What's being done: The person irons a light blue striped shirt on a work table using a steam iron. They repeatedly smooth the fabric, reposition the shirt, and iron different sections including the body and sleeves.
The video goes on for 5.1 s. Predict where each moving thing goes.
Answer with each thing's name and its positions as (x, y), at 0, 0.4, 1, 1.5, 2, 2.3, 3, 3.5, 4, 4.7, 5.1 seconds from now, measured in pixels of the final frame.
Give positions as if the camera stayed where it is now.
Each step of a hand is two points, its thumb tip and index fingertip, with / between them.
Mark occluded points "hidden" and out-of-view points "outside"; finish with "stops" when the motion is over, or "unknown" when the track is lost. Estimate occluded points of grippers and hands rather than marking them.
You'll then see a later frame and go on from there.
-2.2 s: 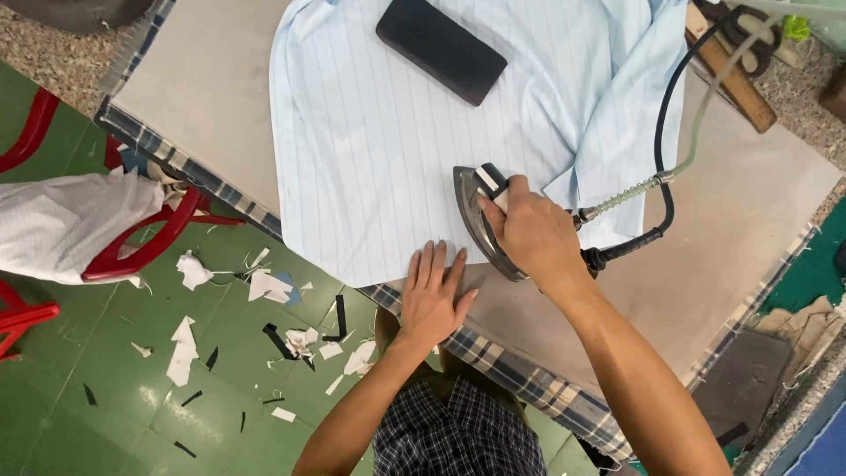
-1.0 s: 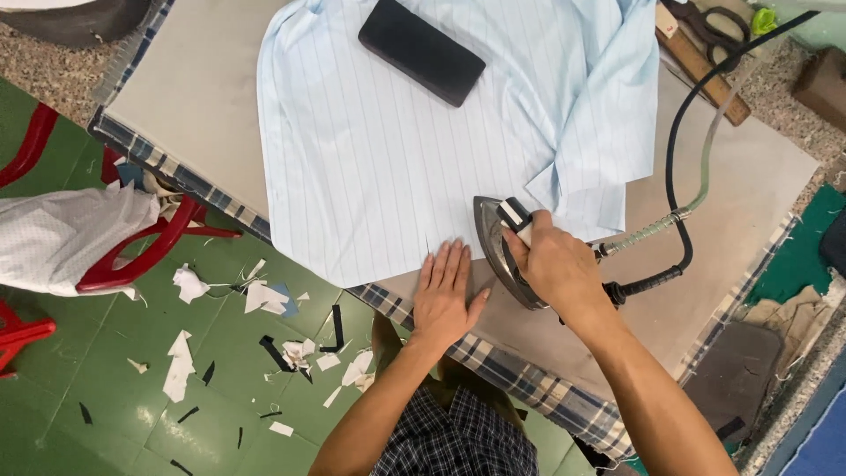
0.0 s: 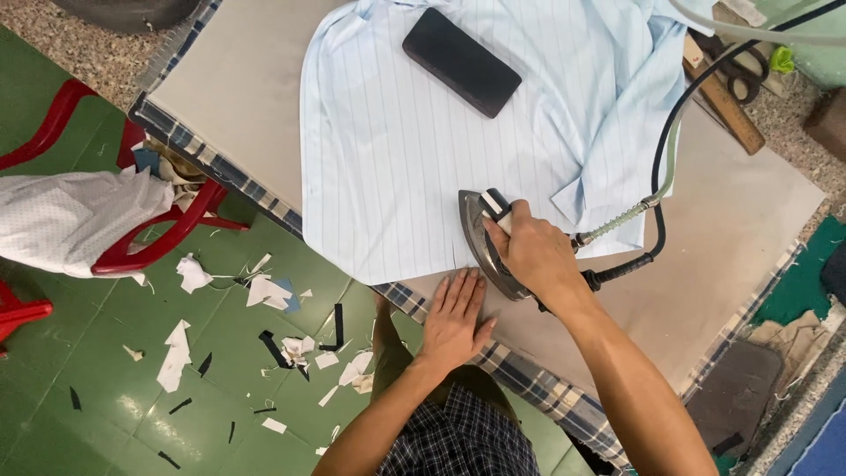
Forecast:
light blue striped shirt: (469, 132) (469, 132) (469, 132) (469, 132) (469, 132) (469, 132) (469, 132) (534, 53) (544, 37) (519, 25) (513, 30)
steam iron: (513, 249) (516, 275) (533, 286) (592, 345) (626, 316) (634, 307) (621, 311) (607, 320) (617, 289) (623, 255) (621, 255)
black rectangular block: (461, 62) (461, 62) (466, 63) (473, 197) (499, 269) (439, 190) (233, 110) stops
left hand: (497, 317)/(486, 279) (472, 336)/(470, 302) (461, 109)/(484, 67) (455, 217)/(495, 213) (485, 293)/(523, 288) (436, 218)/(462, 190) (469, 202)/(487, 168) (565, 144)/(569, 105) (564, 107)/(583, 54) (405, 212)/(407, 165) (399, 211)/(399, 163)
right hand: (489, 226)/(513, 228) (493, 255)/(513, 253) (508, 265)/(529, 272) (619, 318)/(630, 343) (669, 285)/(674, 312) (678, 276)/(681, 306) (664, 280)/(671, 309) (624, 290)/(629, 319) (635, 255)/(641, 281) (658, 217)/(667, 244) (657, 215)/(669, 242)

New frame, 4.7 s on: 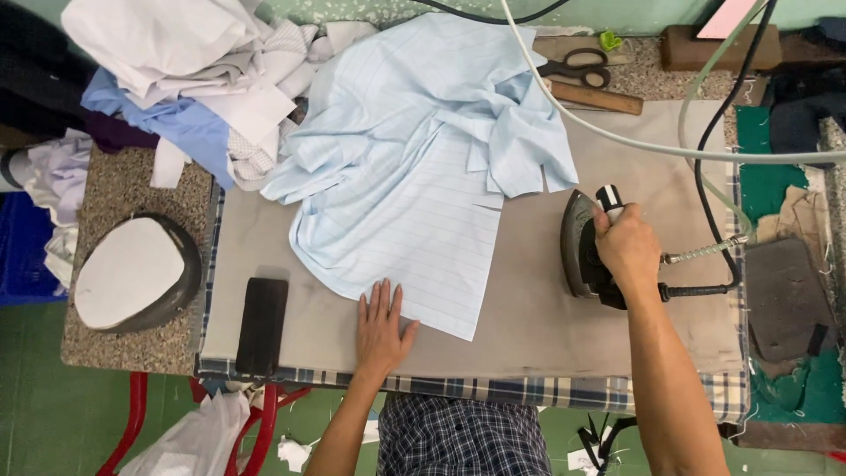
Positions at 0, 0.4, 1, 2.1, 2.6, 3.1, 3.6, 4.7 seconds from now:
steam iron: (598, 251) (597, 252) (601, 249) (470, 322) (473, 331) (471, 334) (472, 337) (498, 247)
black rectangular block: (262, 327) (262, 327) (262, 327) (262, 327) (262, 327) (263, 321) (370, 348) (464, 323)
left hand: (419, 321)/(400, 286) (414, 323)/(394, 289) (475, 349)/(461, 310) (407, 336)/(400, 287) (394, 341)/(392, 297) (281, 332)/(253, 301) (368, 375)/(370, 338) (476, 344)/(465, 310)
right hand: (600, 212)/(624, 223) (597, 211)/(624, 220) (604, 279)/(631, 236) (468, 296)/(491, 315) (476, 297)/(500, 315) (478, 295)/(498, 317) (479, 300)/(499, 312) (479, 216)/(506, 226)

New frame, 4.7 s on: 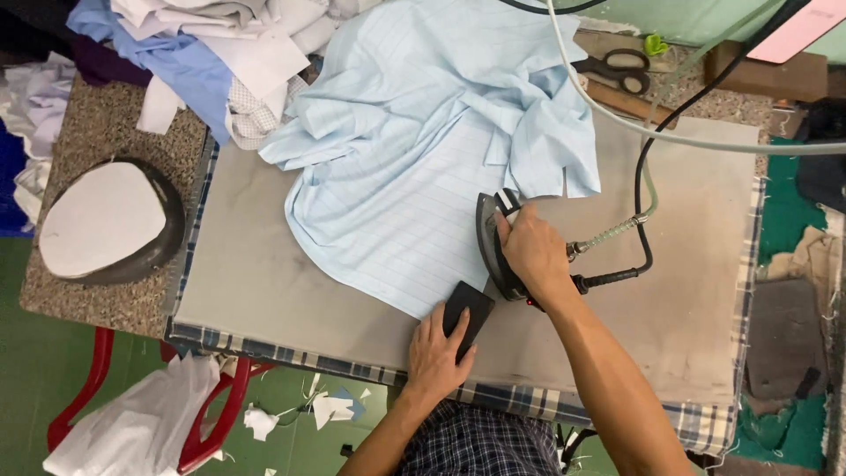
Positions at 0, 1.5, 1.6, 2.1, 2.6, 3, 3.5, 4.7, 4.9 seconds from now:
light blue striped shirt: (430, 139) (430, 139) (430, 139) (430, 139) (430, 139) (433, 152) (453, 157) (169, 272) (178, 166)
steam iron: (513, 249) (712, 287) (723, 283) (701, 292) (695, 282) (707, 264) stops
black rectangular block: (461, 321) (498, 232) (499, 232) (556, 317) (605, 274) (606, 267) (604, 262) (552, 336) (554, 292)
left hand: (474, 346)/(467, 310) (524, 250)/(515, 219) (523, 250)/(516, 218) (580, 337)/(570, 299) (479, 327)/(476, 310) (323, 266)/(292, 261) (422, 357)/(417, 366) outside outside
right hand: (498, 214)/(523, 228) (707, 279)/(744, 267) (715, 317)/(760, 288) (713, 279)/(759, 256) (721, 262)/(751, 260) (573, 300)/(609, 282) (558, 298)/(599, 275) (531, 378)/(551, 361) (547, 329)/(563, 314)

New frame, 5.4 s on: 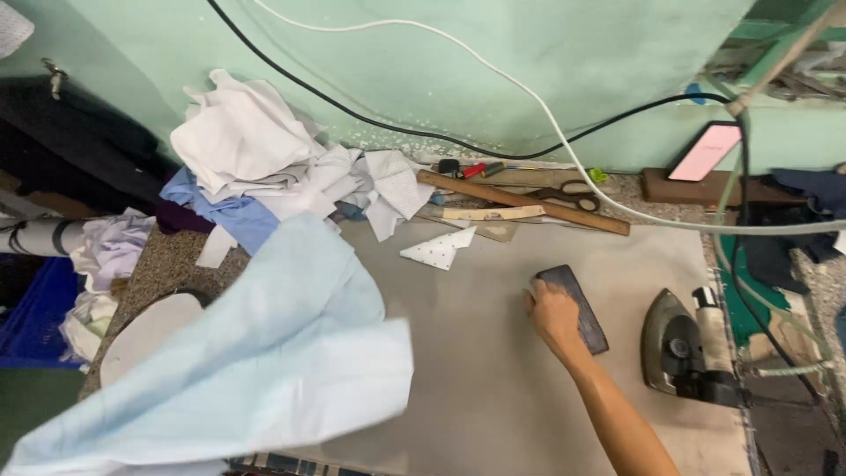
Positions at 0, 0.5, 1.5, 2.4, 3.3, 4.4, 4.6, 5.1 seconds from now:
light blue striped shirt: (264, 364) (299, 351) (391, 333) (396, 428) (454, 365) (454, 365) (453, 366) (444, 370)
black rectangular block: (572, 309) (606, 304) stops
white dotted fabric scrap: (439, 249) (442, 173) (492, 176) stops
left hand: (209, 427)/(194, 436) (350, 427)/(356, 401) (146, 364)/(153, 335) outside (320, 453)/(329, 414) (338, 441)/(331, 404) (316, 436)/(306, 392) (285, 442)/(292, 440)
right hand: (521, 295)/(532, 289) (465, 204)/(483, 195) (685, 379)/(715, 363) (420, 390)/(407, 352) (527, 460)/(524, 453) outside outside/(518, 468) outside

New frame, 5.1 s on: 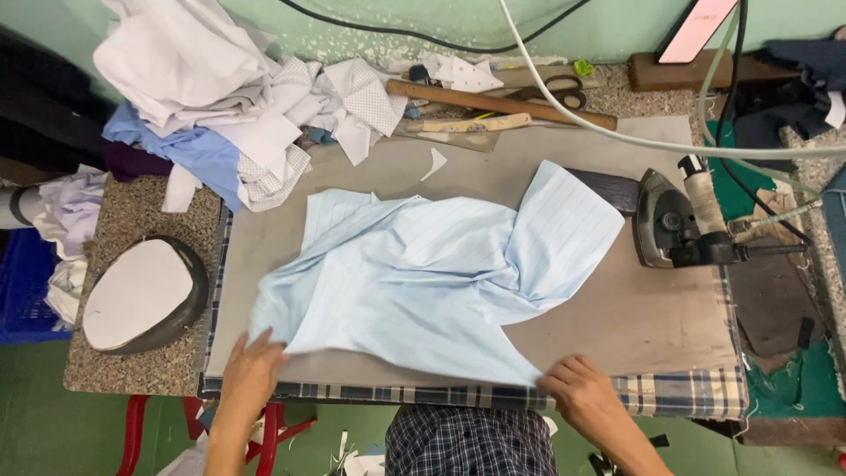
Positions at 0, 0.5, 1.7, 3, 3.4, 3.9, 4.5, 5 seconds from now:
light blue striped shirt: (430, 271) (445, 371) (402, 276) (468, 369) (397, 203) (377, 144) (373, 220) (349, 243)
left hand: (283, 362)/(290, 360) (255, 332)/(264, 333) (306, 342)/(300, 338) (278, 441)/(285, 432) (148, 115)/(149, 138) (260, 247)/(266, 244) (248, 322)/(253, 319) (310, 323)/(291, 296)
right hand: (547, 392)/(544, 391) (667, 305)/(638, 309) (467, 197)/(472, 197) (755, 459)/(722, 453) (771, 108)/(738, 90) (636, 213)/(618, 212) (522, 355)/(509, 353) (479, 390)/(477, 376)

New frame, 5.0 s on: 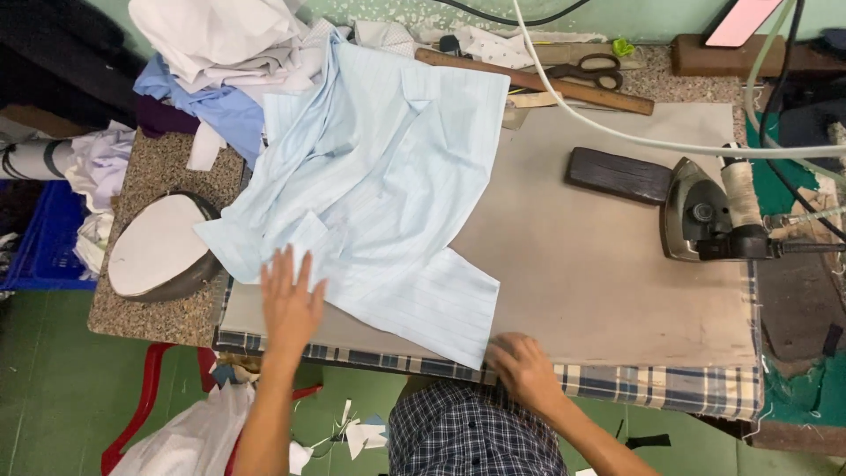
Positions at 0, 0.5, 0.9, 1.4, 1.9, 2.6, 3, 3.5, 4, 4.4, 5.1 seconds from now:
light blue striped shirt: (370, 205) (378, 196) (378, 196) (378, 196) (378, 196) (378, 196) (349, 180) (334, 174) (344, 197) (356, 189) (364, 186)
steam iron: (710, 214) (707, 213) (723, 218) (629, 280) (611, 210) (609, 207) (616, 207) stops
left hand: (327, 280)/(310, 252) (556, 342)/(536, 308) (445, 300)/(413, 274) (455, 295)/(422, 274) (531, 301)/(491, 276) (441, 310)/(413, 286) (466, 307)/(450, 275) (466, 294)/(462, 263) (418, 309)/(403, 279) (462, 310)/(438, 278) (505, 295)/(483, 266)
right hand: (489, 363)/(487, 349) (732, 206)/(772, 188) (739, 204)/(757, 202) (618, 274)/(637, 258) (599, 192)/(627, 186) (593, 191)/(624, 184) (518, 189)/(525, 182) (379, 196)/(380, 166) (461, 309)/(455, 282) (544, 260)/(539, 244) (522, 290)/(517, 286)

